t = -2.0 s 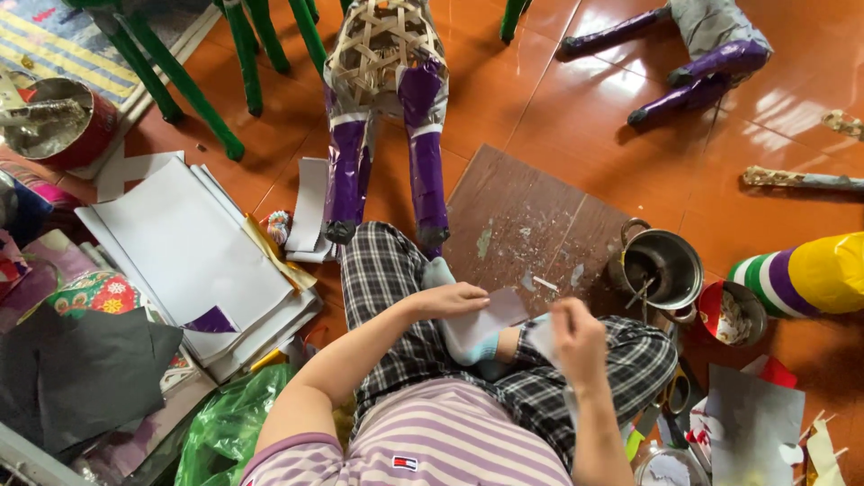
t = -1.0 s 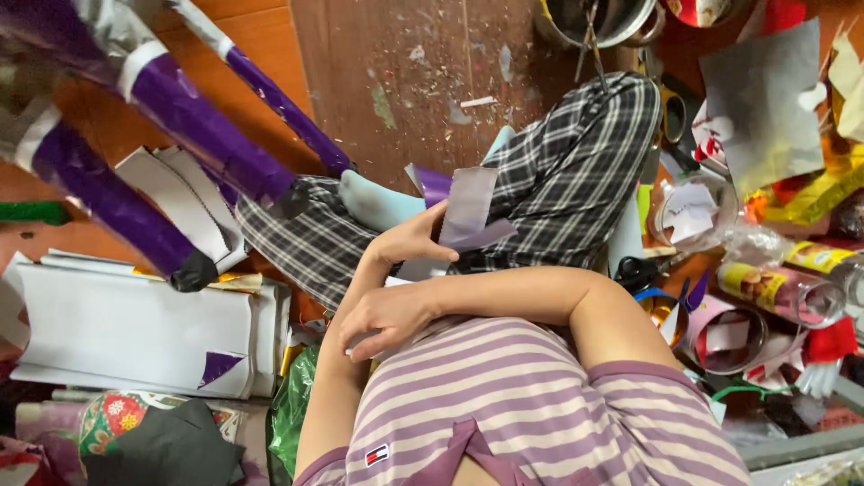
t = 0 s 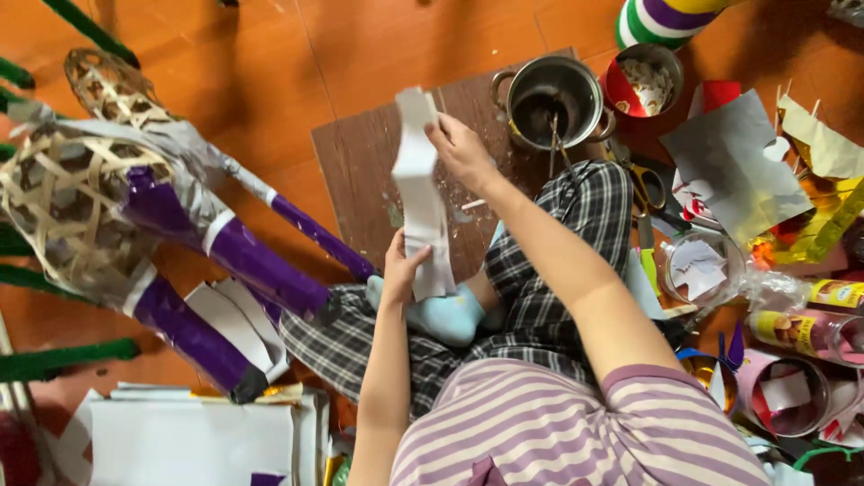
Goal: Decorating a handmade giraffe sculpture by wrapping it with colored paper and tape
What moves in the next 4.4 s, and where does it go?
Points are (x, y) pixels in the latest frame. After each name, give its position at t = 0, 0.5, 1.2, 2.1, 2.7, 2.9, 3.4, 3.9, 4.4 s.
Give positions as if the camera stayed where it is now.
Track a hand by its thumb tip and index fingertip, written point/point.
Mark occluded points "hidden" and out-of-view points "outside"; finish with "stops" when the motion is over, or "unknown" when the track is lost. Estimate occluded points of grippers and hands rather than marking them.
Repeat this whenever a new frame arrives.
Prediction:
white-backed purple paper strip: (421, 196) (408, 186) (400, 184) (395, 198) (388, 192) (389, 191) (386, 190) (400, 198) (396, 203)
white-backed purple paper strip: (425, 196) (413, 184) (406, 190) (334, 225) (346, 226) (356, 224) hidden hidden hidden
thin two-pronged glue applicator: (556, 142) (590, 103) (540, 129) (367, 159) (424, 255) (433, 278) (449, 273) (392, 175) (373, 165)
left hand: (433, 246)/(415, 221) (423, 223)/(402, 211) (400, 218)/(393, 218) (428, 248)/(427, 243) (412, 236)/(411, 237) (403, 238)/(408, 238) (397, 235)/(398, 231) (412, 239)/(415, 236) (413, 238)/(413, 235)
right hand: (427, 136)/(430, 126) (606, 120)/(609, 113) (553, 160)/(542, 155) (402, 196)/(388, 175) (459, 287)/(446, 267) (477, 304)/(459, 283) (485, 306)/(474, 286) (426, 210)/(414, 188) (413, 195)/(395, 177)

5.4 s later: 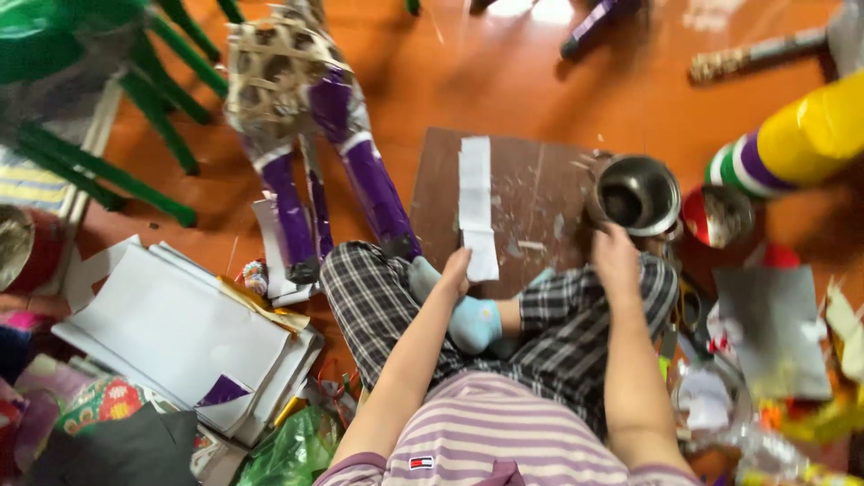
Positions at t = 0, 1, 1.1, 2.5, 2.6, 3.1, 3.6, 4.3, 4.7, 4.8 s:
white-backed purple paper strip: (477, 209) (481, 182) (466, 201) (299, 124) (296, 123) (285, 114) (309, 107) (267, 100) (248, 98) (248, 99)
thin two-pronged glue applicator: (603, 223) (638, 223) stops
left hand: (477, 242)/(474, 244) (476, 188)/(471, 169) (445, 180)/(445, 161) (243, 167)/(245, 176) (233, 161)/(232, 170) (224, 131)/(225, 131) (280, 119)/(274, 102) (278, 135)/(271, 109) (240, 100)/(235, 110) (229, 100)/(231, 101)
right hand: (596, 237)/(594, 227) (494, 214)/(493, 208) (491, 240)/(494, 234) (320, 57)/(326, 74) (321, 55)/(324, 72) (314, 60)/(318, 72) (313, 79)/(325, 96) (246, 48)/(257, 71) (241, 62)/(254, 89) (276, 103)/(266, 91)

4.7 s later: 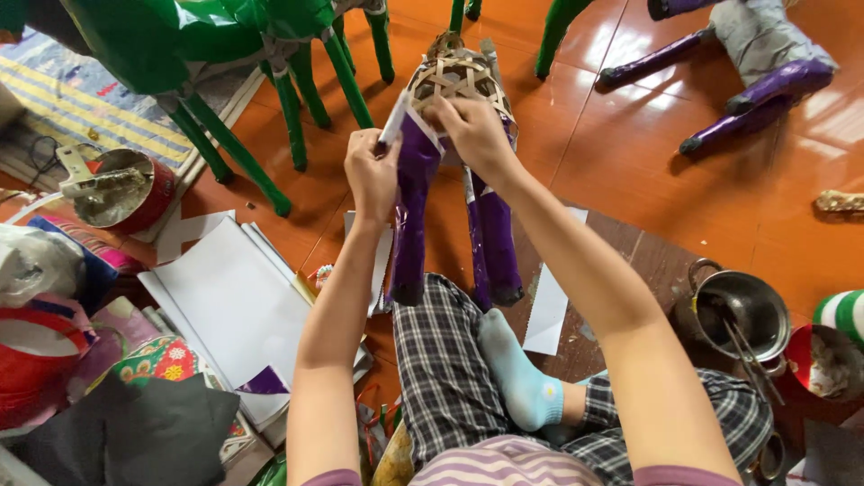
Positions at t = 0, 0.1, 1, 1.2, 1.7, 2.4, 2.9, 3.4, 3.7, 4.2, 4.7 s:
white-backed purple paper strip: (412, 142) (409, 141) (424, 150) (422, 152) (406, 157) (409, 172) (410, 164) stops
white-backed purple paper strip: (553, 290) (553, 290) (553, 290) (553, 290) (553, 290) (553, 290) (553, 290) (553, 290) (579, 276) (583, 276) (564, 277)
thin two-pronged glue applicator: (749, 358) (749, 358) (749, 358) (749, 358) (749, 358) (749, 358) (749, 358) (749, 358) (754, 344) (760, 337) (660, 326)
left hand: (398, 139)/(391, 147) (388, 136)/(390, 138) (404, 128)/(403, 121) (406, 126)/(411, 117) (368, 155)/(378, 138) (434, 199)/(381, 146) (414, 262)/(381, 220) (544, 332)/(540, 317) (562, 338)/(538, 315) (554, 336)/(540, 315) (550, 333)/(546, 321)
right hand: (428, 114)/(428, 139) (443, 156)/(437, 143) (444, 156)/(450, 113) (441, 153)/(444, 112) (436, 162)/(421, 117) (407, 152)/(376, 139) (453, 173)/(406, 146) (606, 364)/(611, 343) (732, 371)/(754, 356) (750, 359)/(748, 361) (665, 351)/(659, 337)

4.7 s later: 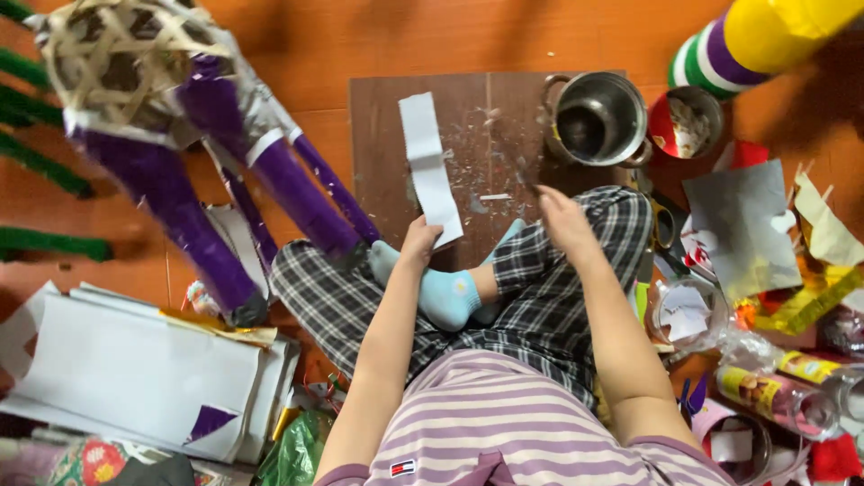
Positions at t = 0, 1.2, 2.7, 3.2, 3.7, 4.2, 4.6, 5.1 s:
white-backed purple paper strip: (429, 167) (414, 158) (430, 206) (433, 216) (432, 218) (430, 218) (423, 185) (315, 131)
thin two-pronged glue applicator: (527, 175) (414, 185) (460, 207) (452, 172) (473, 187) (559, 170) (557, 195) (557, 195)
left hand: (446, 226)/(440, 214) (444, 220)/(442, 214) (433, 247)/(441, 245) (430, 256)/(439, 253) (432, 255)/(441, 251) (447, 260)/(449, 242) (441, 193)/(424, 172) (376, 182)/(380, 177)
right hand: (539, 197)/(531, 185) (466, 224)/(447, 200) (493, 232)/(492, 225) (474, 202)/(477, 197) (482, 195)/(486, 190) (576, 157)/(559, 152) (504, 174)/(476, 171) (352, 119)/(343, 100)

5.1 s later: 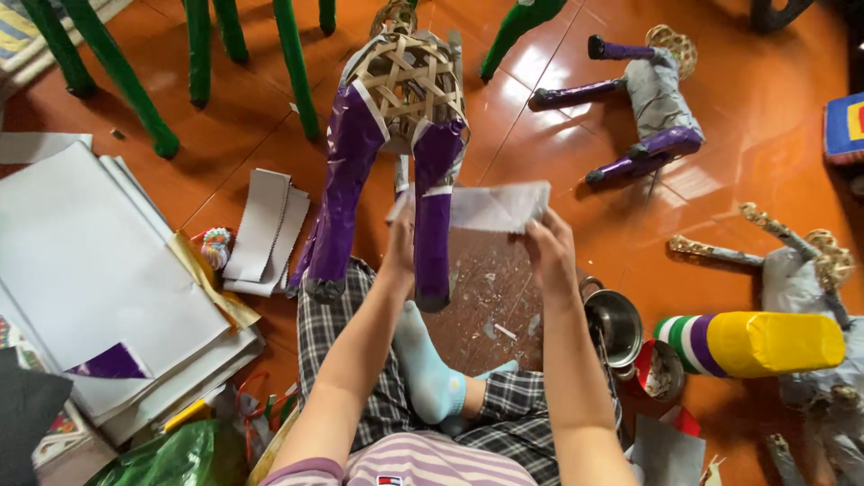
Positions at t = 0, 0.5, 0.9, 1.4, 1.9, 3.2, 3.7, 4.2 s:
bamboo animal sculpture with purple legs: (401, 108) (401, 108) (401, 108) (401, 108) (401, 108) (409, 113) (427, 112) (427, 116)
white-backed purple paper strip: (475, 208) (413, 173) (420, 173) (418, 178) (451, 166) (432, 169) (448, 167) (449, 169)
left hand: (456, 266)/(462, 264) (421, 175)/(437, 200) (432, 163)/(445, 195) (423, 163)/(425, 182) (477, 200)/(457, 190) (474, 221)/(417, 156) (471, 204)/(434, 173) (480, 233)/(442, 184)
right hand: (528, 224)/(522, 207) (448, 182)/(449, 182) (445, 173)/(447, 179) (426, 210)/(438, 194) (480, 206)/(480, 167) (440, 151)/(437, 152) (486, 160)/(484, 133) (429, 151)/(481, 116)

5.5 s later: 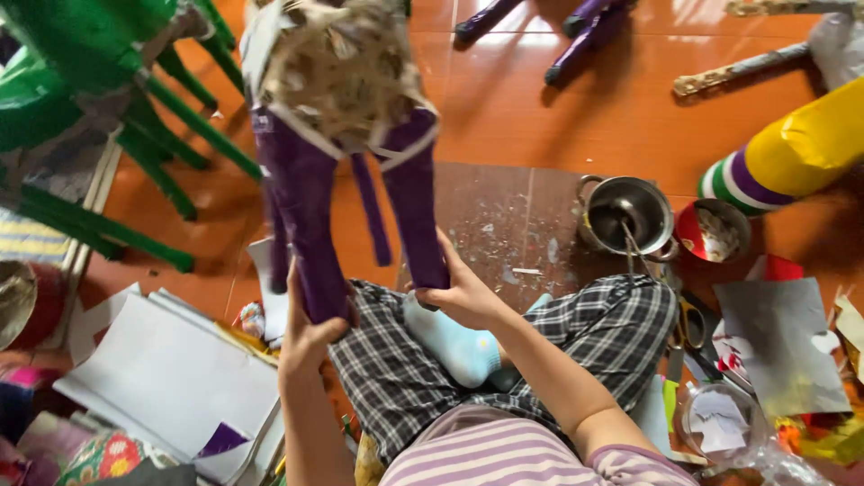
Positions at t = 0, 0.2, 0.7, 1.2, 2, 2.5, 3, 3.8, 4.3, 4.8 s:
bamboo animal sculpture with purple legs: (344, 101) (451, 38) outside outside outside outside outside outside outside hidden
gray paper-covered animal frame with bare feet: (837, 47) (837, 47) (837, 47) (837, 47) (837, 47) (837, 47) outside outside outside (412, 147)
left hand: (355, 322)/(309, 249) (460, 309)/(409, 222) (493, 235)/(485, 237) (484, 229)/(477, 240) (484, 235)/(475, 246) (480, 234)/(470, 245) (481, 245)/(472, 256) (486, 244)/(477, 252) (472, 259)/(471, 247) (378, 325)/(382, 324)
right hand: (414, 299)/(430, 228) (454, 271)/(481, 222) (594, 8)/(586, 9) outside outside outside outside/(862, 150) unknown

